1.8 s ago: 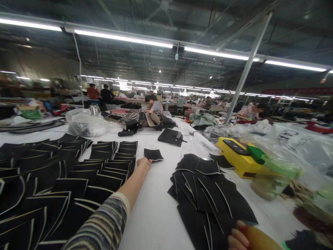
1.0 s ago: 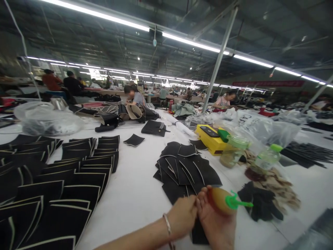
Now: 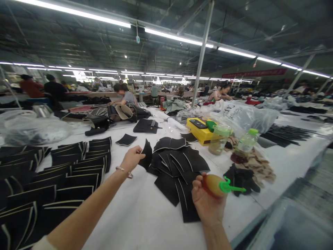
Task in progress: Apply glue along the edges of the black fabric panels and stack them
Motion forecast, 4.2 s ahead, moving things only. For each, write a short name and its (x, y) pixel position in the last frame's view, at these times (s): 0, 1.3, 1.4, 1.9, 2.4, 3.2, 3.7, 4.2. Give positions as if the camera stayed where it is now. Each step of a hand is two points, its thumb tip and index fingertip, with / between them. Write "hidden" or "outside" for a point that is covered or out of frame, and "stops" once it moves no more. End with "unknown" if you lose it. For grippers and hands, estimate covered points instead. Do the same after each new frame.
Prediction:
glue squeeze bottle with green nozzle: (215, 185) (211, 187) (211, 187) (209, 186) (178, 199) (153, 204) (153, 211) (156, 208)
black fabric panel with pale edge: (146, 155) (123, 225) (123, 225) (120, 214) (116, 221) (118, 218) stops
left hand: (144, 156)/(141, 157) outside/(130, 227) outside/(130, 226) (123, 238)/(131, 221) (131, 214)/(139, 209) (131, 214)/(140, 206) stops
right hand: (223, 188)/(206, 174) (224, 187)/(202, 175) (224, 187)/(202, 176) (221, 185)/(200, 176) (175, 203)/(181, 181) (145, 215)/(152, 189) (145, 219)/(151, 194) (148, 217)/(154, 194)

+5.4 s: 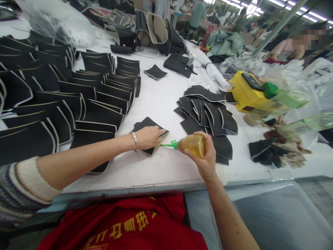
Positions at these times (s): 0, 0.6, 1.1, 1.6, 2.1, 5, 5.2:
glue squeeze bottle with green nozzle: (191, 145) (191, 145) (191, 146) (195, 141) (188, 151) (249, 123) (248, 123)
black fabric panel with pale edge: (149, 134) (149, 134) (149, 134) (149, 134) (148, 134) (160, 68) (159, 69)
left hand: (160, 137)/(165, 132) (160, 137)/(166, 132) (160, 137)/(166, 133) (160, 137)/(166, 132) (159, 137)/(166, 131) (165, 78)/(162, 75) (166, 84)/(164, 79)
right hand: (183, 151)/(193, 136) (183, 152)/(194, 136) (185, 150)/(195, 133) (187, 146)/(198, 131) (184, 154)/(192, 141) (254, 124)/(238, 114) (253, 125)/(237, 114)

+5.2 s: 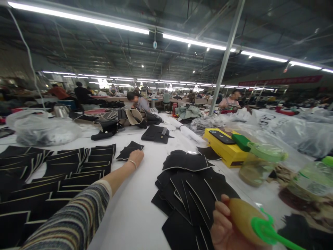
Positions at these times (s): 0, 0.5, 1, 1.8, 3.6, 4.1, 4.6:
glue squeeze bottle with green nozzle: (248, 221) (247, 220) (245, 219) (249, 222) (232, 221) (236, 223) (229, 226)
black fabric panel with pale edge: (175, 160) (175, 160) (175, 160) (180, 159) outside outside outside
left hand: (143, 158)/(141, 153) (140, 159)/(140, 154) (140, 157)/(139, 153) (170, 169)/(173, 164) unknown
right hand: (258, 231)/(226, 198) (263, 223)/(225, 196) (267, 227)/(225, 196) (267, 224)/(231, 200) (252, 218)/(222, 208) (259, 224)/(224, 209) (251, 225)/(217, 211)

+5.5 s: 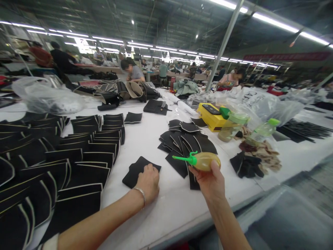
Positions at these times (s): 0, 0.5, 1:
glue squeeze bottle with green nozzle: (205, 162) (197, 168) (179, 168)
left hand: (153, 183)/(155, 175) (151, 174)/(153, 177) (152, 173)/(155, 173)
right hand: (211, 161)/(207, 155) (196, 170)/(203, 156) (173, 173)/(180, 155)

